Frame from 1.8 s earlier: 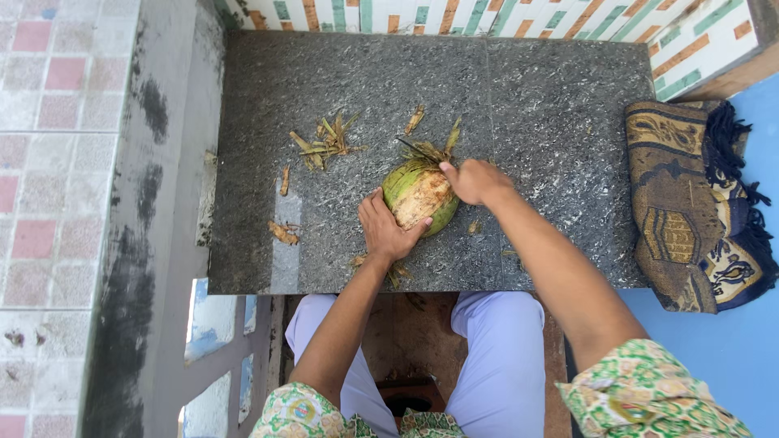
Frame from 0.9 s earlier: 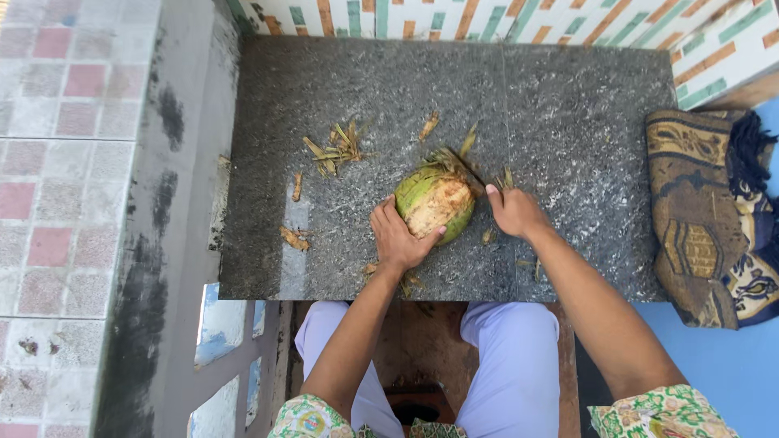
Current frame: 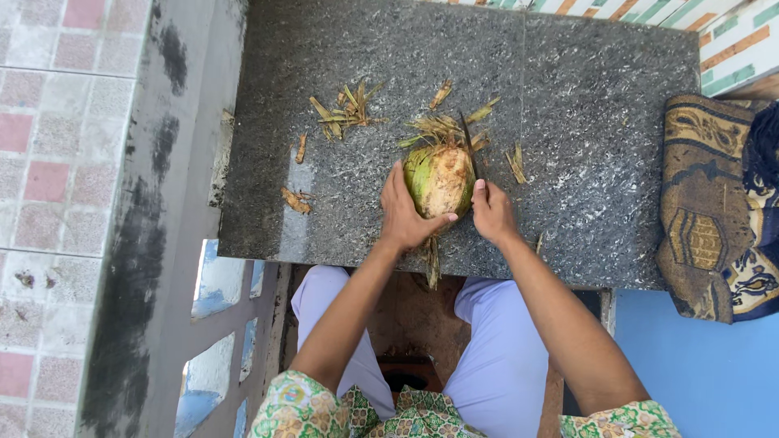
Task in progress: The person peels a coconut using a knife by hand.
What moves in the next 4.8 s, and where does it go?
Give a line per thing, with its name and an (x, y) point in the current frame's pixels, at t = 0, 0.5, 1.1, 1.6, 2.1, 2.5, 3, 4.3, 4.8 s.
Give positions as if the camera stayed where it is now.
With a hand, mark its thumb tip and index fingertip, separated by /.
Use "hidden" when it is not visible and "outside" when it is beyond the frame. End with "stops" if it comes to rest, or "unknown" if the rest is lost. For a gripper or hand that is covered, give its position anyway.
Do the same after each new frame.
green coconut: (438, 181) (435, 196) (424, 198) (427, 202) (434, 204) (435, 205) (433, 203) (439, 205) (440, 206)
black knife: (471, 152) (473, 133) (433, 142) (413, 177) (424, 178) (421, 175) (425, 171) (441, 173) (443, 166)
left hand: (453, 218)/(395, 163) (447, 212)/(372, 184) (449, 207)/(389, 204) (436, 207)/(394, 188) (432, 201)/(399, 189) stops
right hand: (479, 180)/(475, 196) (475, 146)/(470, 168) (445, 171)/(455, 178) (428, 191)/(453, 204) (439, 194)/(466, 210) (435, 189)/(461, 204) (435, 186)/(459, 202) (454, 191)/(474, 208) (456, 185)/(473, 202)

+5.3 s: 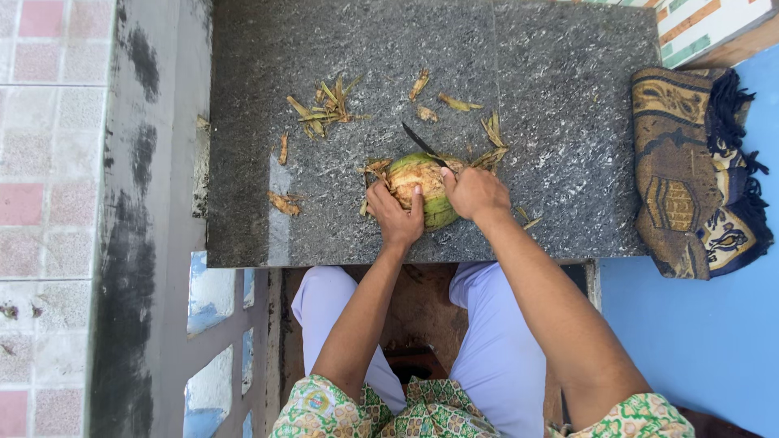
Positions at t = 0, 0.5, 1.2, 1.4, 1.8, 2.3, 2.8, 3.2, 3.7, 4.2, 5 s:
black knife: (431, 151) (437, 155) (441, 157) (436, 150) (437, 151) (446, 156) (456, 155) (473, 170) (452, 155) (457, 160) (459, 160)
right hand: (444, 171)/(462, 196) (452, 173)/(468, 187) (457, 175)/(473, 190) (450, 169)/(465, 185) (452, 168)/(468, 186) (463, 174)/(473, 190) (471, 173)/(484, 193) (483, 183)/(489, 205) (468, 179)/(478, 196) (469, 181)/(479, 197) (472, 181)/(479, 203)

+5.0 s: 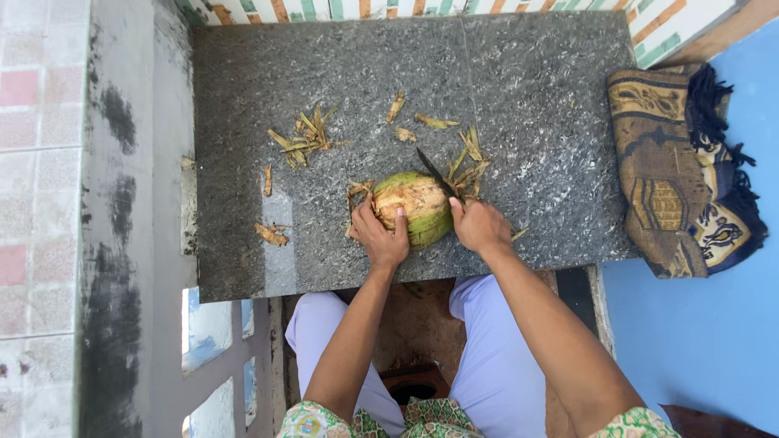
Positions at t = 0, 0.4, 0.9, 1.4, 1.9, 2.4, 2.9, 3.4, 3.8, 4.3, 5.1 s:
black knife: (439, 179) (441, 180) (447, 179) (438, 177) (435, 172) (438, 178) (441, 182) (428, 169) (429, 172) (427, 173) (433, 177)
left hand: (399, 211)/(368, 195) (401, 214)/(370, 197) (401, 213)/(370, 197) (404, 213)/(367, 196) (404, 212)/(369, 196) (402, 214)/(370, 198) (402, 215)/(369, 198) (426, 237)/(365, 198) (428, 228)/(364, 204) (425, 232)/(369, 198) (429, 236)/(375, 199)
right hand: (453, 199)/(463, 219) (454, 200)/(466, 213) (461, 200)/(467, 211) (453, 200)/(464, 218) (449, 196)/(458, 219) (450, 199)/(461, 218) (455, 205)/(463, 222) (441, 184)/(456, 207) (445, 186)/(459, 198) (443, 188)/(461, 209) (450, 192)/(470, 206)

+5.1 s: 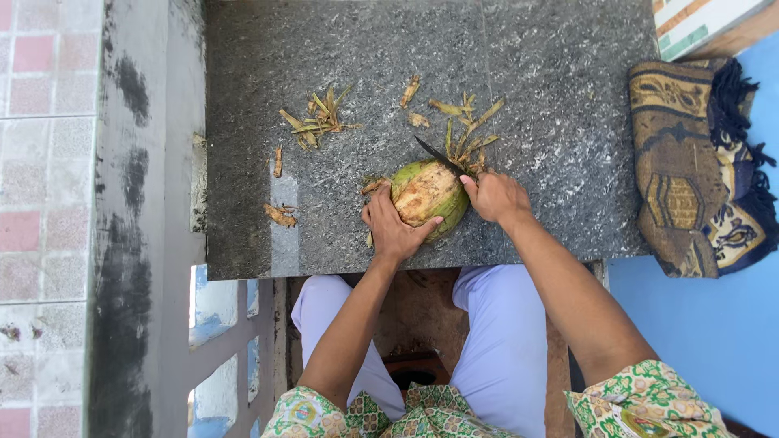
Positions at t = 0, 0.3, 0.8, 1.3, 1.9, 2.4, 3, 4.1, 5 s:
black knife: (447, 162) (444, 154) (460, 155) (447, 161) (460, 158) (444, 154) (448, 156) (458, 162) (399, 176)
right hand: (464, 177)/(482, 192) (457, 170)/(475, 193) (474, 171)/(488, 189) (463, 176)/(475, 193) (471, 164)/(484, 187) (457, 166)/(475, 189) (457, 166)/(475, 191) (463, 162)/(481, 180) (412, 185)/(451, 197)

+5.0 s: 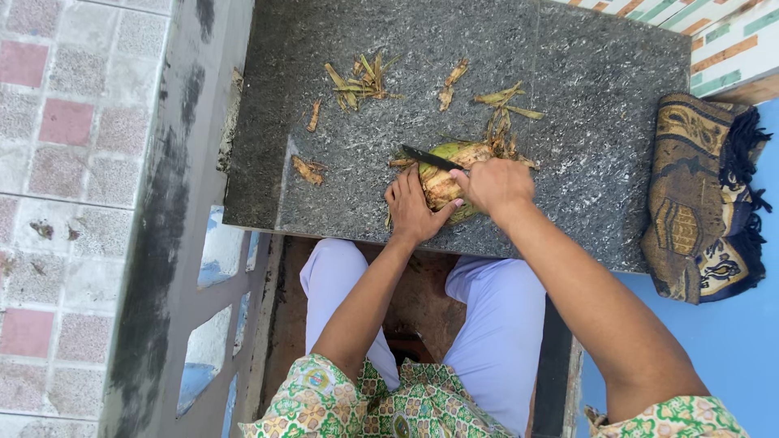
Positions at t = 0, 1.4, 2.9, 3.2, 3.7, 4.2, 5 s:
black knife: (438, 161) (442, 151) (454, 147) (457, 147) (460, 140) (453, 147) (431, 160)
right hand: (452, 172)/(485, 191) (458, 162)/(486, 177) (471, 159)/(497, 181) (474, 157)/(500, 175) (476, 152)/(498, 174) (472, 173)/(493, 190) (447, 172)/(478, 188)

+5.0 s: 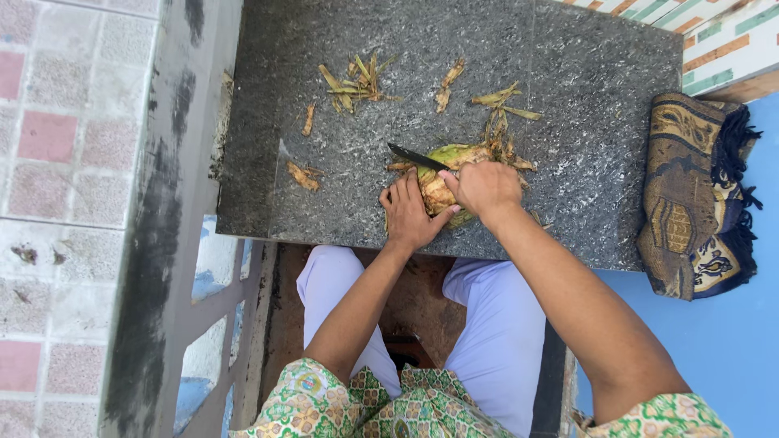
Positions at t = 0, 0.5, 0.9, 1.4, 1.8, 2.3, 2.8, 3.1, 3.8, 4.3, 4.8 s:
black knife: (425, 161) (432, 164) (434, 160) (434, 162) (435, 158) (431, 156) (441, 159) (439, 154) (445, 157) (447, 152) (449, 149)
right hand: (441, 173)/(472, 189) (451, 179)/(482, 193) (452, 172)/(481, 188) (453, 176)/(481, 192) (451, 173)/(481, 195) (448, 170)/(476, 183) (458, 178)/(488, 200) (455, 171)/(482, 190) (462, 177)/(490, 203) (463, 169)/(486, 188) (465, 170)/(487, 191)

